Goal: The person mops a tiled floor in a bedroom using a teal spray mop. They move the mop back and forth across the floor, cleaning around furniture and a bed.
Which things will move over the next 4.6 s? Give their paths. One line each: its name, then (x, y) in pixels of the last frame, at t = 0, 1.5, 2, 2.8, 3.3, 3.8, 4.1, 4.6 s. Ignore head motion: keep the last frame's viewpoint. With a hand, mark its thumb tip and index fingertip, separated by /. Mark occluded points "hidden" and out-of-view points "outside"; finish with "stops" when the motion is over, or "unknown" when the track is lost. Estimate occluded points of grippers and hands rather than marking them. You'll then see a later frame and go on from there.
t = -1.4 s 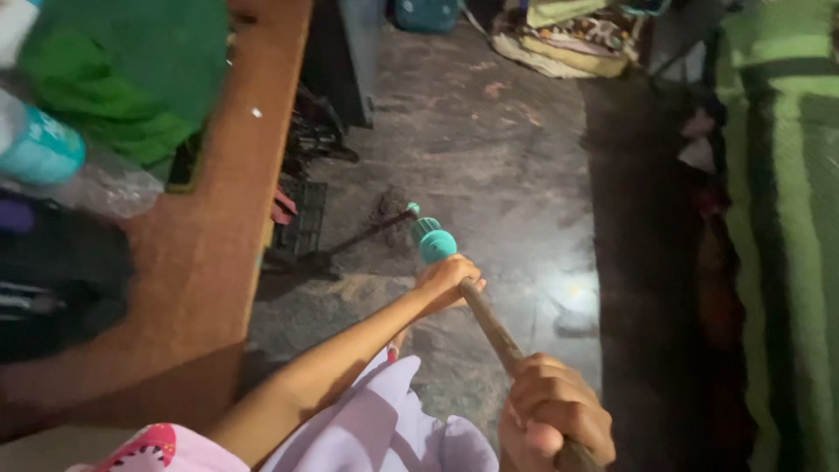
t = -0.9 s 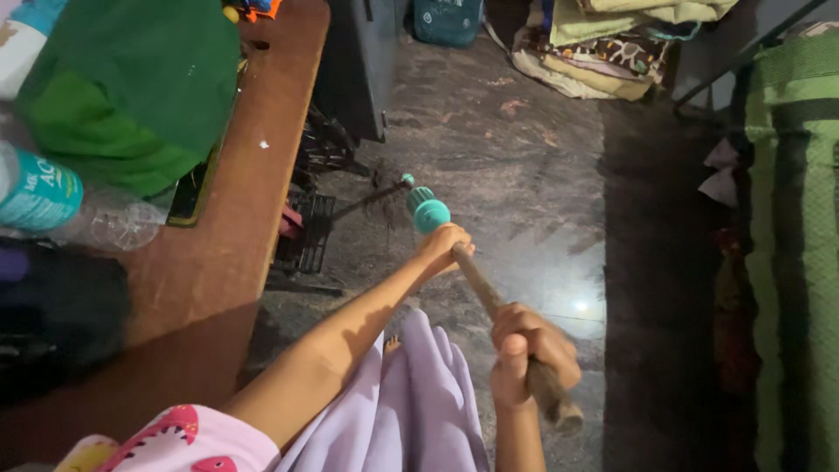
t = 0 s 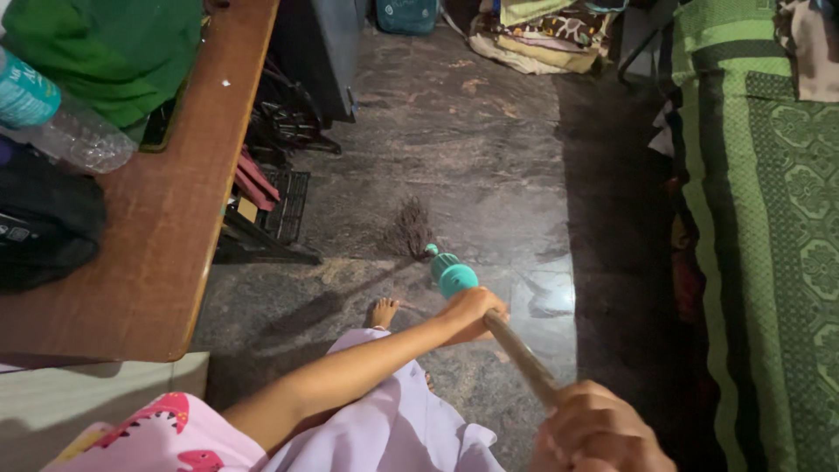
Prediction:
wooden-handled mop with teal wringer: (456, 279) (410, 177) (395, 163) (342, 14) (347, 47) (357, 109) (368, 110) (377, 85)
left hand: (503, 324)/(495, 323) (461, 232)/(444, 236) (452, 222)/(438, 225) (381, 62)/(365, 74) (389, 91)/(373, 99) (414, 147)/(394, 166) (449, 154)/(434, 170) (445, 145)/(439, 151)
right hand: (582, 445)/(581, 457) (444, 256)/(463, 281) (386, 265)/(404, 258) (322, 81)/(347, 92) (335, 106)/(358, 123) (338, 157)/(371, 183) (397, 143)/(410, 170) (417, 136)/(427, 162)

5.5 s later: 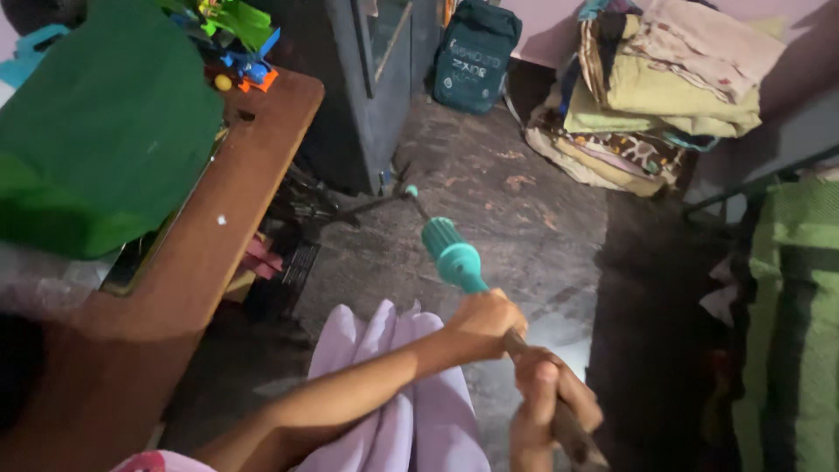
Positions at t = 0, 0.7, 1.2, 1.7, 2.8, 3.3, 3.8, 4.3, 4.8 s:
wooden-handled mop with teal wringer: (458, 262) (454, 235) (420, 155) (435, 222) (431, 207) (427, 177) (457, 288) (468, 269) (467, 167)
left hand: (512, 339)/(516, 336) (508, 291)/(494, 298) (453, 218)/(440, 222) (479, 293)/(472, 298) (465, 274)/(455, 279) (456, 237)/(446, 239) (511, 362)/(489, 365) (511, 329)/(494, 334) (495, 228)/(478, 236)
right hand: (548, 365)/(529, 387) (502, 324)/(499, 334) (426, 228)/(429, 242) (470, 313)/(466, 331) (443, 298)/(442, 312) (425, 247)/(432, 266) (496, 394)/(492, 416) (500, 351)/(492, 370) (476, 233)/(469, 249)

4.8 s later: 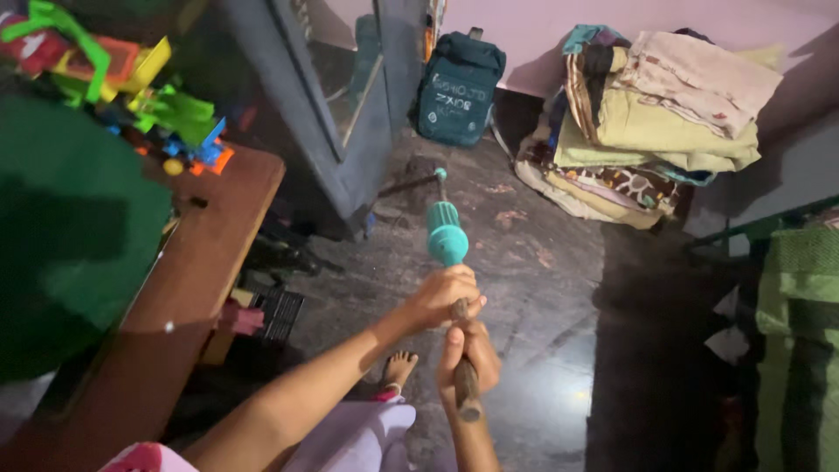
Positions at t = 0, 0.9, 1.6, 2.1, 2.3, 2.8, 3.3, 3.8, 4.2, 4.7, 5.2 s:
wooden-handled mop with teal wringer: (448, 243) (466, 414) (495, 353) (522, 249) (511, 252) (508, 397) (505, 405) (545, 207) (557, 132) (529, 269) (498, 418)
left hand: (480, 305)/(463, 310) outside (545, 429)/(522, 428) (544, 318)/(526, 318) (527, 319)/(512, 318) (539, 470)/(521, 464) (538, 471)/(522, 461) (554, 269)/(542, 267) (562, 195)/(549, 192) (540, 329)/(526, 330) outside
right hand: (455, 328)/(449, 342) outside outside (530, 338)/(520, 350) (500, 335)/(499, 359) outside outside (529, 272)/(533, 290) (541, 180)/(549, 195) (514, 350)/(519, 377) outside

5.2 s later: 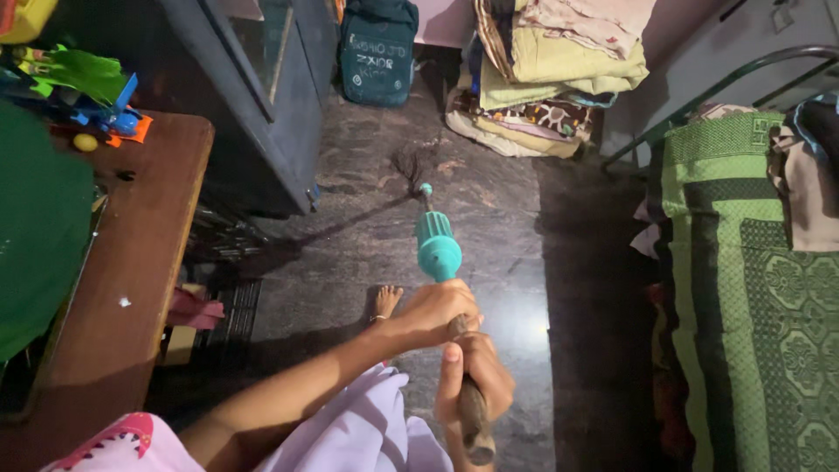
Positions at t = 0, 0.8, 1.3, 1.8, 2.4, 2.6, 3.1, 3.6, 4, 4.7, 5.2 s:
wooden-handled mop with teal wringer: (439, 256) (464, 99) (468, 130) (500, 351) (500, 293) (494, 239) (505, 205) (553, 426) outside (537, 255) (528, 317)
left hand: (480, 325)/(463, 327) (483, 169)/(473, 169) (487, 199)/(481, 200) (558, 423)/(535, 427) (511, 362)/(497, 361) (502, 305)/(487, 306) (513, 270)/(499, 272) outside outside (556, 322)/(555, 322) (550, 392)/(549, 392)
right hand: (452, 341)/(452, 362) (454, 160)/(464, 171) (459, 190)/(470, 207) outside (502, 398)/(493, 420) (482, 319)/(479, 342) (487, 275)/(494, 298) outside outside (566, 335)/(548, 345) (572, 420)/(553, 429)

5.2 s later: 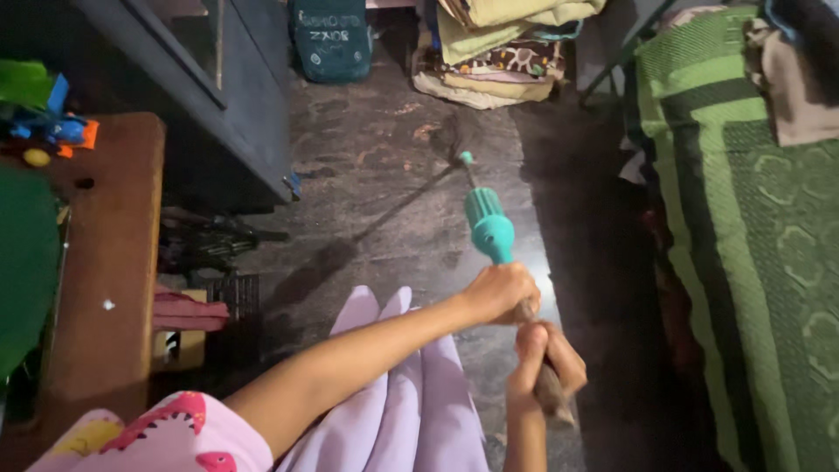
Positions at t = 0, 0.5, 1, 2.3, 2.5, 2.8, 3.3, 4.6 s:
wooden-handled mop with teal wringer: (492, 233) (542, 374) (543, 243) (574, 410) (585, 391) (590, 292) (578, 166) (641, 345)
left hand: (528, 308)/(527, 308) (628, 468)/(605, 470) (590, 326)/(588, 325) outside (646, 466)/(614, 463) (635, 361)/(607, 365) (605, 233)/(588, 240) (690, 411)/(659, 414)
right hand: (541, 324)/(524, 337) outside (642, 381)/(609, 380) outside outside (676, 430)/(646, 437) (618, 227)/(599, 248) outside

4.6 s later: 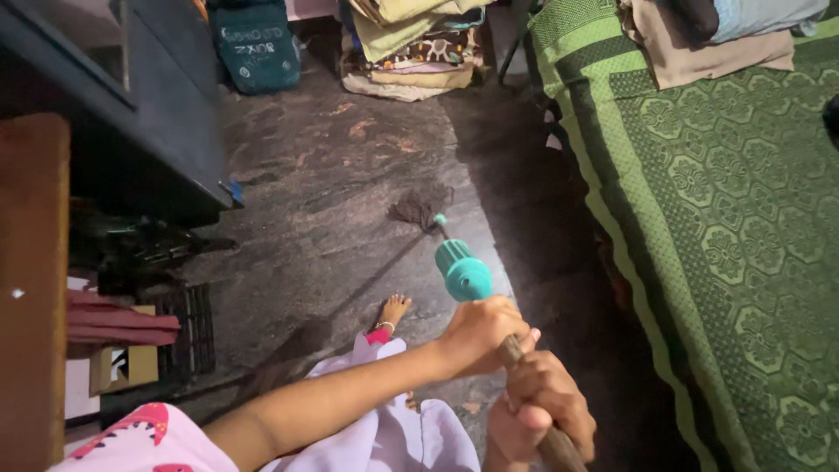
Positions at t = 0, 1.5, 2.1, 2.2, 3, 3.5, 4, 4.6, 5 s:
wooden-handled mop with teal wringer: (467, 278) (473, 288) (515, 242) (517, 214) (522, 114) (526, 278) (546, 324) (522, 189) (513, 194)
left hand: (534, 335)/(513, 345) (526, 362)/(505, 364) (547, 320)/(531, 322) (547, 290)/(530, 294) (537, 178)/(524, 178) (555, 356)/(546, 359) (577, 404)/(557, 406) (532, 259)/(520, 258) (517, 260)/(504, 256)
right hand: (536, 424)/(522, 405) (491, 389)/(496, 416) (534, 339)/(526, 356) (533, 291)/(525, 312) (516, 150)/(516, 167) (564, 382)/(556, 402) outside (522, 242)/(512, 258) (494, 245)/(493, 264)

